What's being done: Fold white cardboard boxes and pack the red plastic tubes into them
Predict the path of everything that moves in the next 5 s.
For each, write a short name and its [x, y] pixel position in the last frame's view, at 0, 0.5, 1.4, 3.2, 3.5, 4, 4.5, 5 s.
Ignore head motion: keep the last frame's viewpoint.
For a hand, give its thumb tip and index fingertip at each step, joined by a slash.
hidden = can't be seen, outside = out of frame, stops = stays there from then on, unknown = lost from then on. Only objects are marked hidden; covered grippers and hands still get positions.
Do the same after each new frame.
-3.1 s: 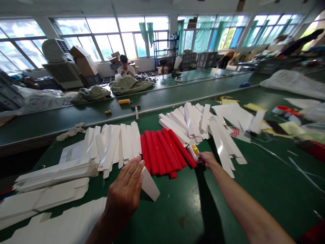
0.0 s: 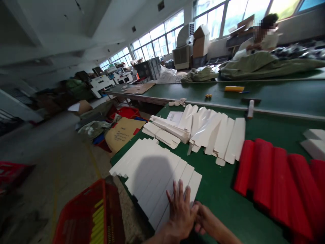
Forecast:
white cardboard box: [187, 197] [173, 184] [183, 192] stops
white cardboard box: hidden hidden hidden [284, 207] [297, 214] [309, 231] outside [316, 238]
bundle of red plastic tubes: outside outside outside outside hidden hidden outside [304, 224]
left hand: [194, 205]/[190, 186] [172, 199]/[173, 182] [201, 142]/[207, 140] [296, 213]/[281, 182] [316, 226]/[295, 187] outside/[311, 205] outside/[317, 215] outside/[322, 213]
right hand: [192, 217]/[192, 215] [176, 201]/[174, 199] [251, 187]/[244, 180] outside unknown

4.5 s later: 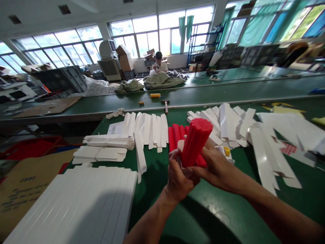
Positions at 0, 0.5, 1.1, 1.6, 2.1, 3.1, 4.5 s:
white cardboard box: [184, 166] [187, 163] [191, 166] [187, 164] [187, 165] [196, 170] [193, 166]
bundle of red plastic tubes: [196, 142] [187, 159] hidden hidden hidden hidden hidden
left hand: [197, 169]/[180, 152] [191, 166]/[182, 150] [183, 163]/[186, 152] [182, 159]/[184, 145] [185, 165]/[188, 154] [180, 164]/[187, 154] [188, 160]/[193, 150]
right hand: [190, 168]/[185, 147] [194, 158]/[186, 151] [193, 154]/[189, 153] [178, 171]/[182, 149] [176, 169]/[177, 152] [233, 155]/[232, 157] [219, 155]/[221, 158]

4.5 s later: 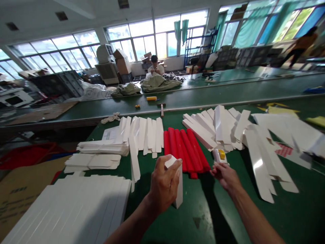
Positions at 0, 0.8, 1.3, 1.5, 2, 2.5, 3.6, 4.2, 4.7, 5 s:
white cardboard box: [176, 180] [176, 175] [170, 180] [158, 181] [129, 217] [130, 211] [134, 213] stops
white cardboard box: [134, 159] [134, 159] [134, 159] [134, 159] [131, 159] [140, 146] [200, 190] [176, 164] [189, 171] [203, 179]
bundle of red plastic tubes: [191, 150] [191, 150] [191, 150] [191, 150] [191, 150] [191, 150] [191, 150] [193, 150] [237, 116] [249, 100]
left hand: [176, 170]/[181, 159] [182, 173]/[173, 153] [176, 191]/[180, 170] [166, 175]/[157, 161] [143, 192]/[137, 172] [140, 192]/[138, 180] [208, 182]/[187, 164] [181, 169]/[170, 157] [197, 175]/[178, 160] [206, 179]/[190, 162]
right hand: [212, 160]/[214, 163] [179, 170]/[184, 167] [173, 178]/[178, 179] [166, 196]/[169, 186] [141, 171]/[146, 175] [146, 152]/[149, 154] [206, 206]/[202, 201] [186, 142]/[188, 144] [245, 120]/[239, 113] [237, 139]/[242, 124]

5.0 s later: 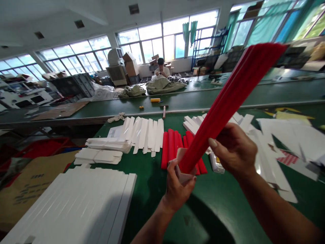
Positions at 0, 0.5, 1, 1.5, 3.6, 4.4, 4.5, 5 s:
white cardboard box: [184, 173] [181, 171] [179, 177] [179, 168] [187, 170] [178, 164] [176, 163] [179, 155]
bundle of red plastic tubes: [226, 105] [183, 155] [183, 169] hidden hidden hidden hidden hidden
left hand: [190, 175]/[176, 159] [191, 174]/[173, 159] [185, 180]/[179, 163] [175, 164]/[180, 159] [178, 169]/[184, 162] [173, 165]/[176, 155] [174, 164]/[177, 154] [183, 164]/[177, 147]
right hand: [206, 138]/[212, 126] [187, 170]/[184, 155] [189, 163]/[181, 160] [182, 161]/[179, 160] [220, 156]/[219, 158] [217, 166]/[216, 168] [211, 163]/[212, 167] [182, 158]/[182, 164]

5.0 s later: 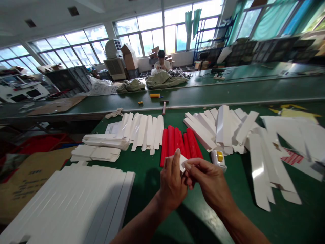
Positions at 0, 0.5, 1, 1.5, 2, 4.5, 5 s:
white cardboard box: [183, 166] [178, 169] [149, 197] [136, 197] [134, 200] stops
white cardboard box: hidden hidden hidden hidden hidden [188, 178] [180, 178]
bundle of red plastic tubes: [181, 142] [181, 142] [181, 142] [181, 142] [181, 142] hidden [188, 150]
left hand: [185, 169]/[178, 151] [182, 176]/[183, 160] [157, 166]/[150, 152] [143, 169]/[140, 160] [134, 145]/[137, 138] [203, 176]/[178, 155] [185, 176]/[175, 156]
right hand: [185, 164]/[184, 170] [180, 164]/[187, 167] [164, 201]/[164, 194] [170, 186]/[170, 185] unknown

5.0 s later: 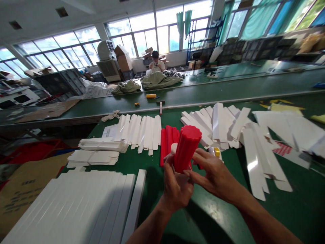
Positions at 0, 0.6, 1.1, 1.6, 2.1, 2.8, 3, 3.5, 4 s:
white cardboard box: [181, 176] [181, 176] [178, 173] [178, 172] [180, 169] [175, 169] [176, 168] [179, 174] [180, 175]
bundle of red plastic tubes: [187, 148] [184, 156] [180, 168] [180, 168] hidden hidden hidden hidden hidden
left hand: [185, 173]/[174, 155] [172, 169]/[169, 155] [168, 167]/[167, 153] [179, 169]/[176, 151] unknown
right hand: [187, 172]/[182, 160] [190, 148]/[180, 135] [182, 170]/[180, 156] [182, 162]/[175, 155] [188, 158]/[182, 155] [167, 173]/[172, 153] [169, 172]/[172, 150] [196, 158]/[193, 148] [221, 153]/[220, 156]

